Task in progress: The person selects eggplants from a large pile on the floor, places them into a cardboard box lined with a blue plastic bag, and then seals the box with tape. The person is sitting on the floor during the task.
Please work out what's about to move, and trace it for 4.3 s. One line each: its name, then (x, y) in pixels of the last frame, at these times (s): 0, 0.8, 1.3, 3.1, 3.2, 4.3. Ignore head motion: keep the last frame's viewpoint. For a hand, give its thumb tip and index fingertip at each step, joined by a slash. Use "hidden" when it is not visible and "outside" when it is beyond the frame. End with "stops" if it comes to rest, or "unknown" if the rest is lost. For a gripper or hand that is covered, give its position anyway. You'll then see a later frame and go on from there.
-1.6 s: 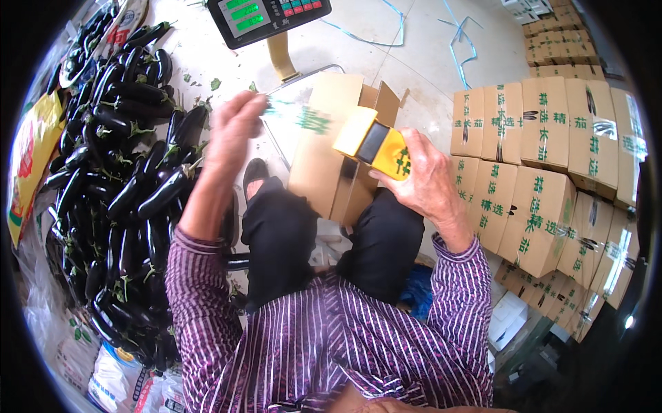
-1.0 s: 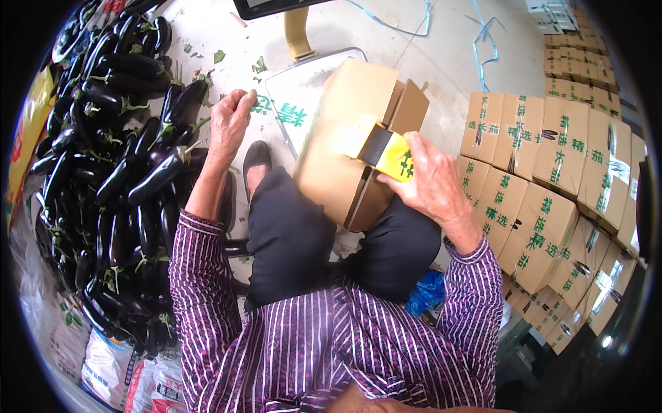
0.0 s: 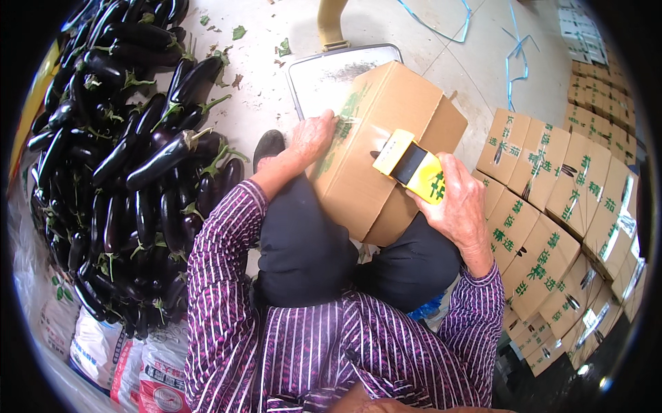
cardboard box with green print: (383, 153) (425, 162) (430, 172) (366, 121) (365, 121) (366, 141)
yellow tape dispenser: (411, 167) (400, 169) (394, 163) (336, 105) (338, 106) (423, 186)
left hand: (335, 123)/(326, 125) (428, 122)/(433, 80) (417, 117)/(421, 83) (315, 51)/(303, 50) (315, 51)/(304, 49) (318, 85)/(317, 100)
right hand: (415, 192)/(438, 159) (408, 191)/(431, 163) (401, 185)/(425, 160) (345, 134)/(368, 100) (348, 135)/(371, 102) (421, 197)/(440, 177)

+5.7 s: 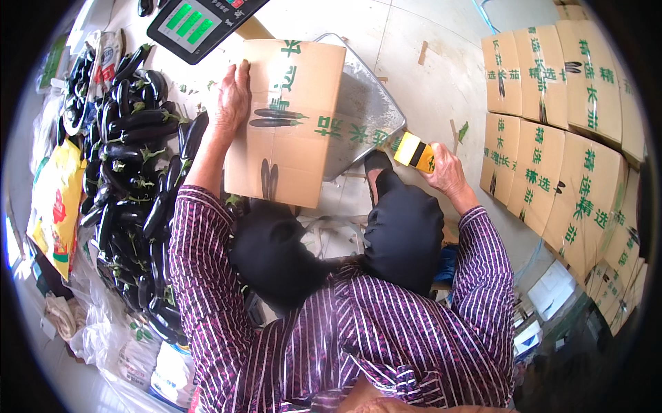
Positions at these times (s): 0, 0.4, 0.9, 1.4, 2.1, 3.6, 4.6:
cardboard box with green print: (284, 122) (284, 122) (330, 123) (353, 140) (335, 132) (351, 131) (351, 131)
yellow tape dispenser: (416, 153) (382, 140) (439, 112) (422, 105) (456, 130) (376, 111) (326, 126)
left hand: (246, 65)/(241, 68) (245, 66)/(239, 69) (316, 71)/(290, 44) (289, 124)/(284, 114) (267, 88)/(258, 79) (303, 91)/(323, 98) (215, 115)/(222, 124)
right hand: (418, 165)/(430, 147) (395, 148)/(396, 138) (434, 111)/(437, 103) (424, 96)/(417, 93) (471, 125)/(439, 109) (368, 147)/(388, 101) (343, 152)/(348, 108)

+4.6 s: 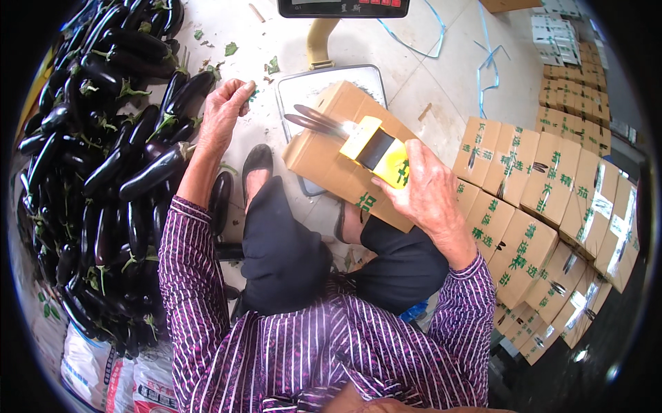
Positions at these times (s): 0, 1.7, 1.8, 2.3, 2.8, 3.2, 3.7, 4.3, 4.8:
cardboard box with green print: (350, 155) (358, 158) (358, 155) (366, 158) (371, 161) (367, 161) (362, 159) (352, 152) (373, 161)
yellow tape dispenser: (378, 153) (389, 163) (384, 161) (350, 138) (421, 199) (416, 201) (375, 191) (370, 183) (366, 198)
left hand: (252, 83)/(251, 96) (319, 95)/(320, 91) (330, 84)/(337, 85) (353, 82)/(346, 82) (341, 76)/(337, 72) (331, 73)/(327, 71) (327, 80)/(327, 58) (416, 173)/(420, 145) (411, 169)/(421, 146)
right hand: (381, 180)/(407, 148) (383, 179)/(399, 145) (379, 176)/(397, 144) (366, 169)/(387, 138) (430, 217)/(449, 197) (424, 217)/(442, 199) (380, 205)/(403, 188) (375, 200)/(398, 184) (380, 214)/(397, 204)

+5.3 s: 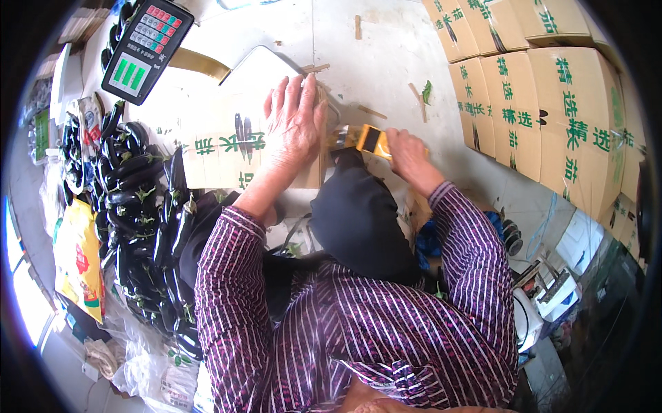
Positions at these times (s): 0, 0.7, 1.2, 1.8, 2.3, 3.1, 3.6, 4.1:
cardboard box with green print: (253, 136) (259, 137) (286, 136) (289, 126) (317, 53) (623, 133) (619, 123) (620, 125)
yellow tape dispenser: (372, 141) (401, 148) (400, 155) (400, 155) (400, 155) (400, 155) (400, 155) hidden
left hand: (322, 105)/(312, 77) (201, 103)/(183, 93) (202, 111)/(227, 112) (222, 131)/(247, 133) (215, 63)/(252, 64) unknown
right hand: (395, 149)/(394, 139) (393, 154)/(408, 138) (368, 106)/(359, 102) (373, 101)/(359, 101) (456, 59)/(430, 56) (593, 202)/(575, 183) (609, 203)/(603, 181) (591, 195)/(586, 179)

